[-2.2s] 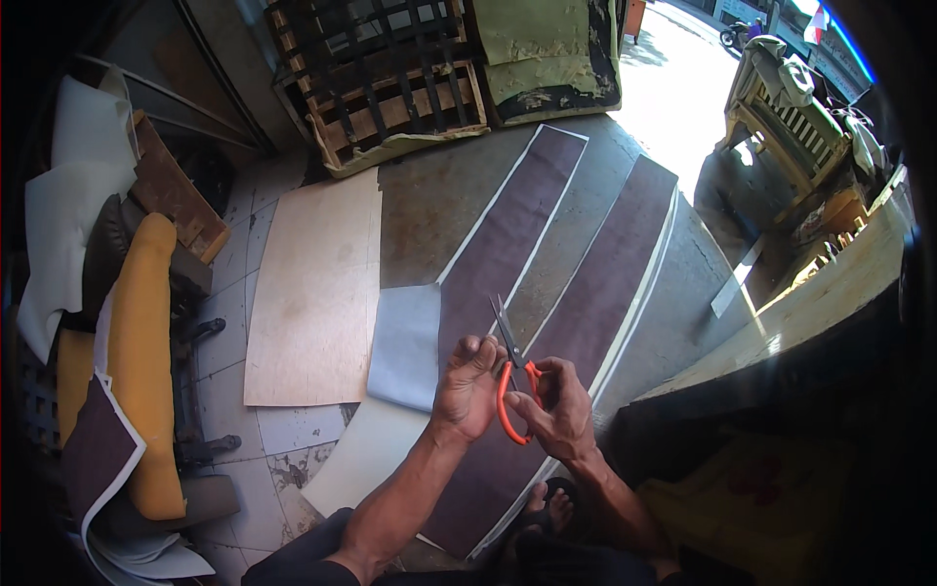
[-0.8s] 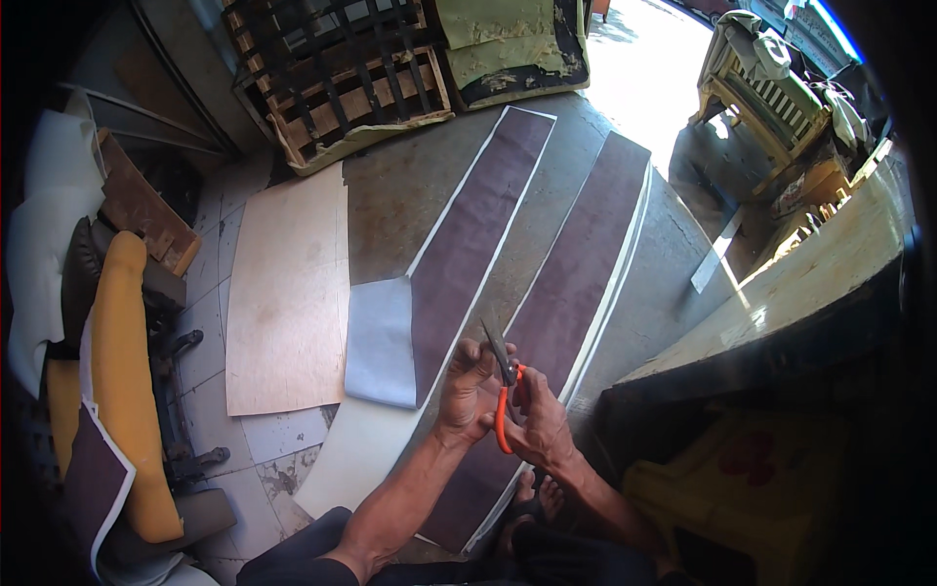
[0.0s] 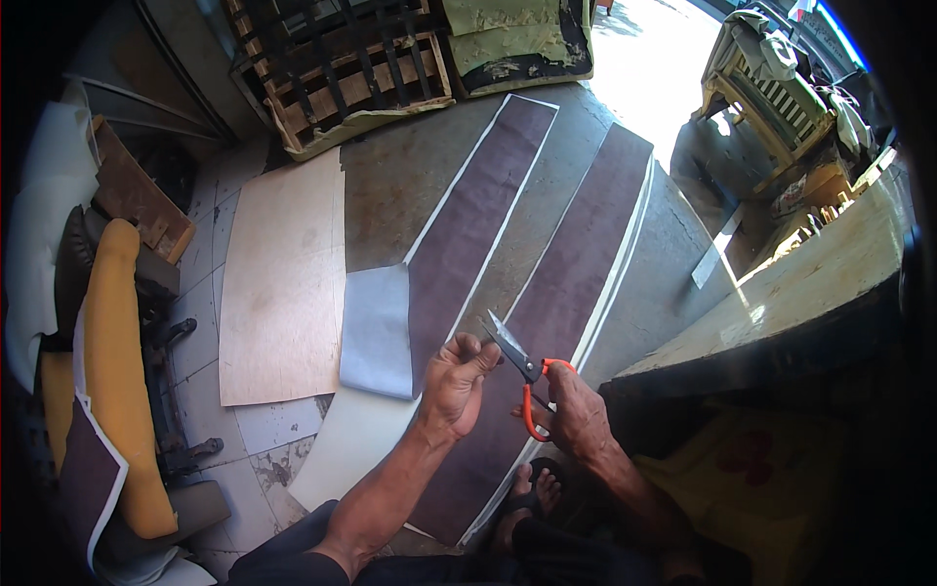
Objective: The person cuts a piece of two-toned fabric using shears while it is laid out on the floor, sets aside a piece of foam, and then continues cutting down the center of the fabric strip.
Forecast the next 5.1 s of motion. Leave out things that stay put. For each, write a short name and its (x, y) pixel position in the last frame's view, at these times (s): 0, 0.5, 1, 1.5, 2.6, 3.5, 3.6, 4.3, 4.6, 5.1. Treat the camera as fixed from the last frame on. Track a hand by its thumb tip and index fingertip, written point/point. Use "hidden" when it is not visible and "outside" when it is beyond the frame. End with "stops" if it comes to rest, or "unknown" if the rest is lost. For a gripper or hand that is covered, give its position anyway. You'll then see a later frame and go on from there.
orange-handled scissors: (529, 371) (536, 367) (538, 371) (534, 373) (539, 371) (557, 363) (555, 367) (519, 377) stops
left hand: (490, 349)/(474, 349) (496, 339)/(481, 339) (495, 342)/(480, 342) (491, 342)/(477, 339) (485, 335)/(469, 324) (458, 325)/(455, 310) (453, 325)/(453, 310) (478, 343)/(465, 316) (485, 341)/(471, 320) (490, 345)/(474, 330)
right hand: (517, 414)/(547, 371) (520, 413)/(554, 369) (523, 413)/(557, 375) (519, 415)/(555, 378) (522, 403)/(558, 378) (539, 392)/(573, 380) (536, 396)/(570, 384) (501, 412)/(538, 374) stops

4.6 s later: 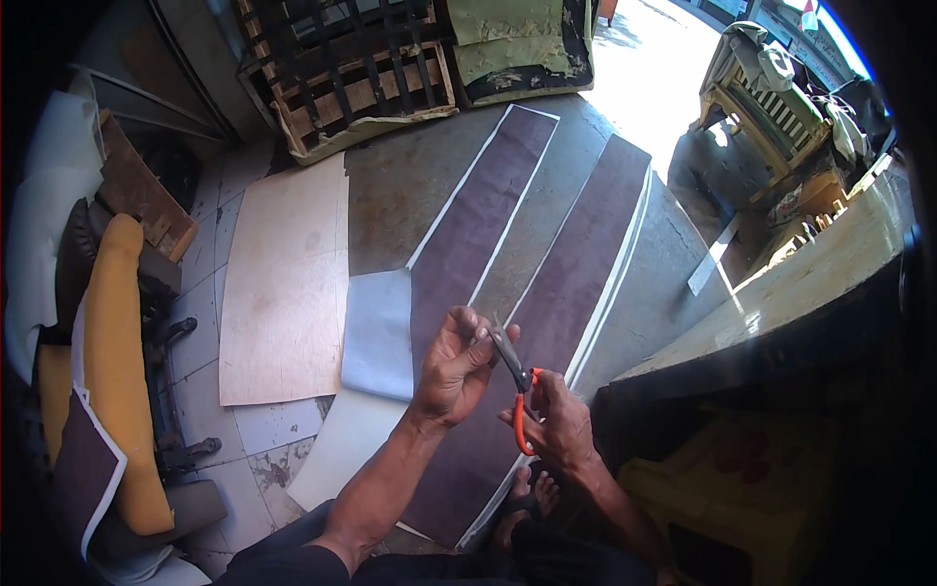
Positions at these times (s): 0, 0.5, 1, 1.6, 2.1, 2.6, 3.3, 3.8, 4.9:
orange-handled scissors: (521, 381) (523, 382) (533, 381) (542, 388) (551, 379) (536, 384) (535, 384) (544, 378) (530, 387)
left hand: (490, 340)/(476, 320) (494, 345)/(479, 331) (496, 349)/(475, 333) (467, 345)/(451, 319) (473, 330)/(438, 290) (464, 338)/(436, 295) (460, 339)/(439, 297) (468, 339)/(445, 297) (482, 351)/(473, 308)
right hand: (499, 417)/(533, 382) (500, 415)/(538, 379) (517, 411)/(551, 378) (535, 418)/(563, 390) (536, 411)/(569, 380) (528, 409)/(559, 386) (528, 407)/(557, 383) (528, 404)/(559, 381) (518, 413)/(549, 389)

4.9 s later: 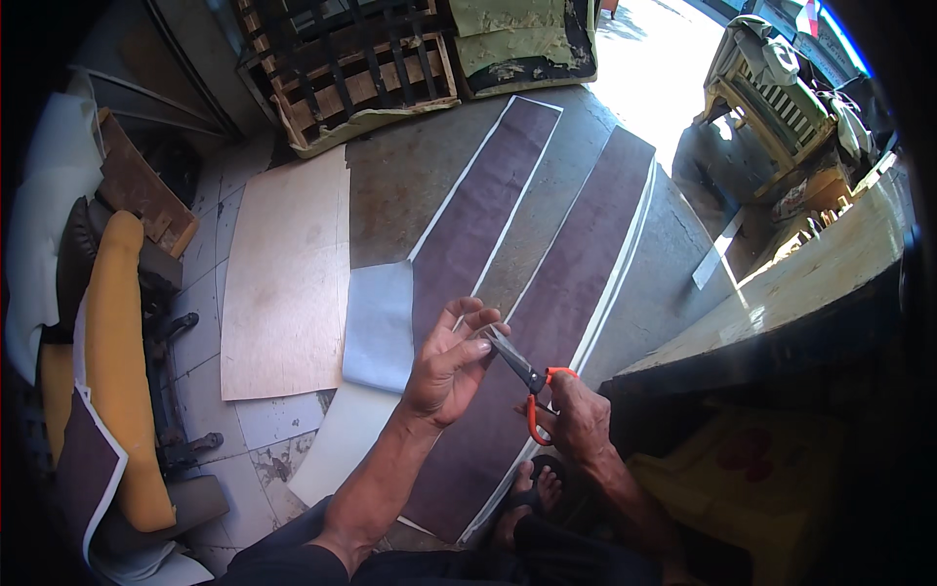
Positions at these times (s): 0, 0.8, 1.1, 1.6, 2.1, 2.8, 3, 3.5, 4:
orange-handled scissors: (533, 381) (549, 377) (549, 379) (573, 360) (528, 371) (536, 372) (543, 376) (548, 376) (555, 377)
left hand: (483, 345)/(474, 301) (470, 342)/(449, 289) (463, 347)/(435, 272) (449, 310)/(452, 297) (469, 334)/(479, 323) (481, 338)/(494, 326) (481, 339)/(489, 327) (483, 341)/(487, 337) (487, 346)/(486, 338)
right hand: (520, 408)/(552, 384) (543, 401)/(571, 377) (543, 406)/(572, 383) (555, 390)/(587, 370) (521, 395)/(550, 366) (537, 395)/(556, 371) (542, 394)/(563, 374) (549, 394)/(568, 375) (562, 396)/(577, 376)

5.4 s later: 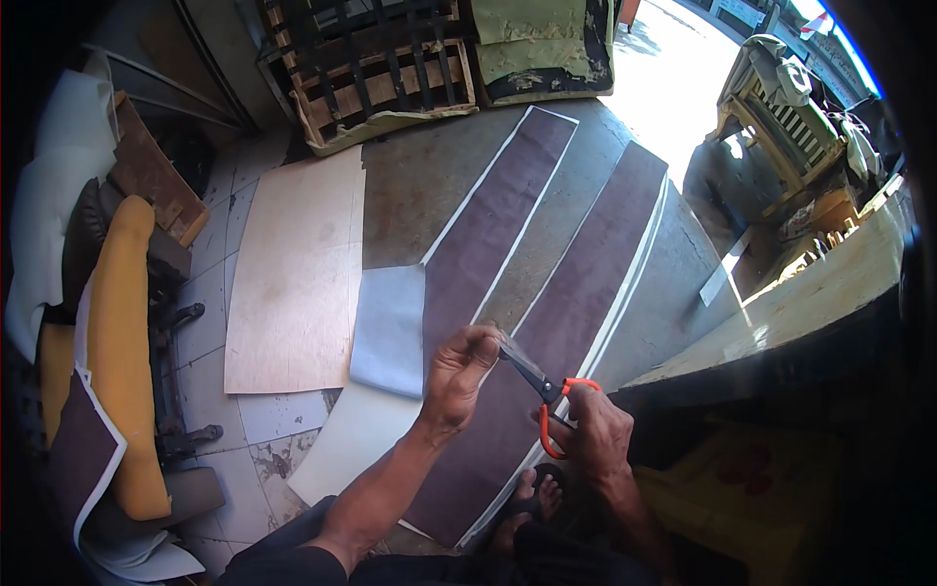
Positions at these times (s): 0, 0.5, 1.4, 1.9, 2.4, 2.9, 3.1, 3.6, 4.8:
orange-handled scissors: (549, 391) (553, 389) (568, 383) (596, 436) hidden hidden hidden hidden hidden
purple fabric strip with foam backing: (473, 249) (473, 249) (473, 249) (473, 249) (473, 249) (446, 264) (448, 264) (430, 290) (449, 307)
left hand: (492, 345)/(500, 340) (505, 344)/(510, 339) (513, 341)/(517, 335) (448, 342)/(442, 335) (438, 344)/(424, 316) (386, 329)/(358, 312) (372, 323)/(354, 316) (312, 438)/(319, 437) (418, 410)/(432, 361)
right hand: (539, 414)/(571, 390) (546, 410)/(573, 393) (554, 408)/(588, 390) (595, 447)/(612, 441) (532, 441)/(540, 424) (518, 457)/(520, 437) (507, 454)/(508, 436) (508, 453)/(509, 437) (583, 220)/(599, 240)

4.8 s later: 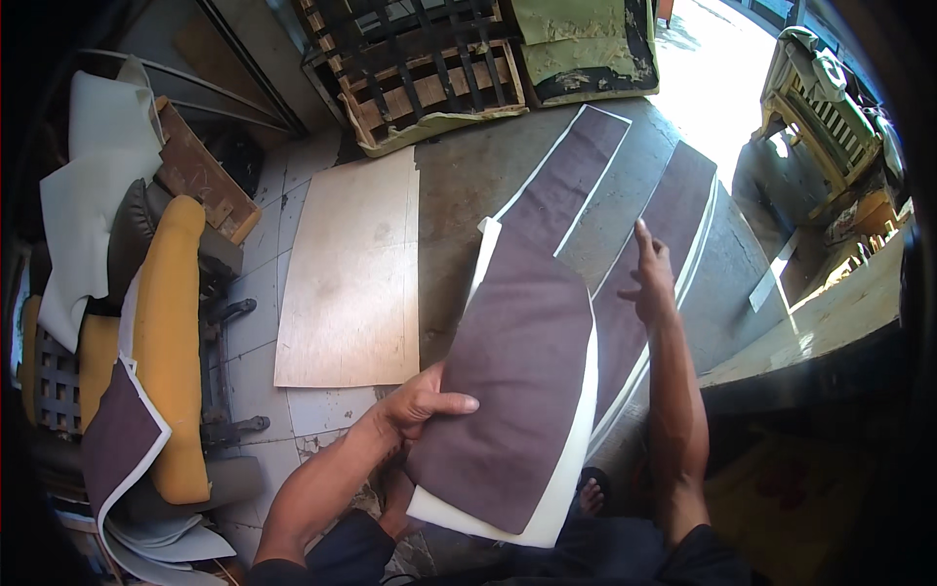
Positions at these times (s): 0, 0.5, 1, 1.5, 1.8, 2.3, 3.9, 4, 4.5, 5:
purple fabric strip with foam backing: (524, 309) (539, 288) (617, 331) (598, 332) (594, 336) (261, 134) (142, 380) (154, 385) (118, 318) (92, 351)
purple fabric strip with foam backing: (622, 322) (622, 322) (622, 322) (622, 322) (622, 322) (432, 210) (177, 372) (196, 377) (155, 342) (172, 337)
thin plywood sheet: (351, 271) (351, 271) (351, 271) (351, 271) (351, 271) (351, 271) (351, 271) (351, 271) (351, 171) (367, 55)
left hand: (472, 409)/(487, 361) (470, 414)/(486, 385) (482, 479)/(486, 472) (510, 467)/(499, 449) (500, 452)/(503, 436) (209, 110)/(227, 109) (99, 480)/(96, 468) (95, 478)/(92, 464) (134, 454)/(137, 458) (179, 426)/(188, 434)
right hand: (638, 222)/(653, 243) (571, 198)/(586, 175) (613, 381)/(634, 353) (619, 376)/(637, 352) (617, 364)/(641, 349) (621, 426)/(625, 410) (416, 405)/(429, 421) (426, 384)/(431, 411) (500, 178)/(520, 216) outside

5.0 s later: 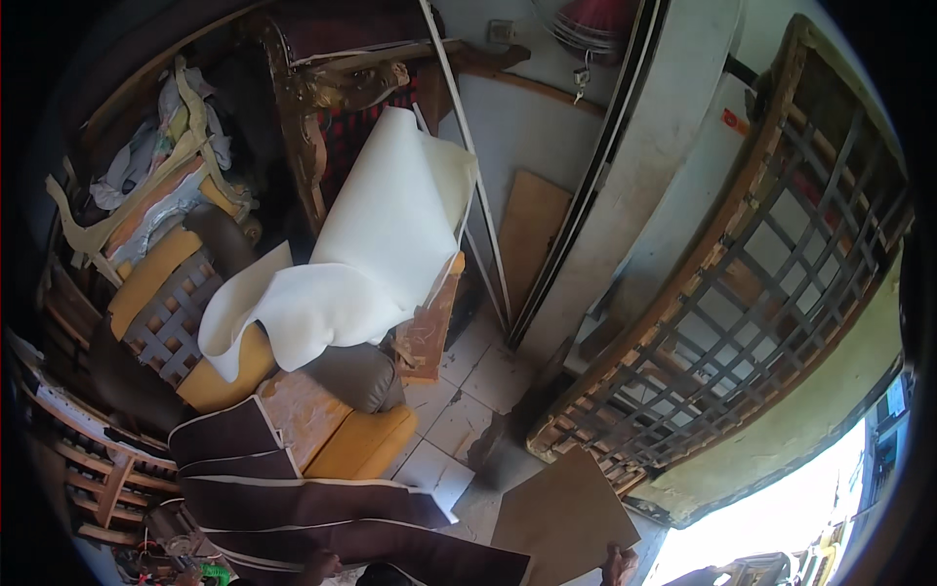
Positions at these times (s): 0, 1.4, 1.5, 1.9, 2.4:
purple fabric strip with foam backing: (300, 502) (231, 511) (227, 513) (283, 508) (307, 509)
purple fabric strip with foam backing: (373, 545) (425, 498) (402, 485) (420, 478) (292, 556)
thin plywood sheet: (564, 520) (582, 461) (575, 467) (603, 466) (687, 464)
left hand: (336, 556)/(335, 557) (424, 476)/(440, 475) (407, 452)/(419, 450) (398, 461)/(392, 461) (368, 513)/(364, 513)
right hand: (609, 541)/(610, 545) (670, 455)/(683, 455) (669, 446)/(683, 446) (721, 464)/(729, 469) (793, 389)/(803, 374)

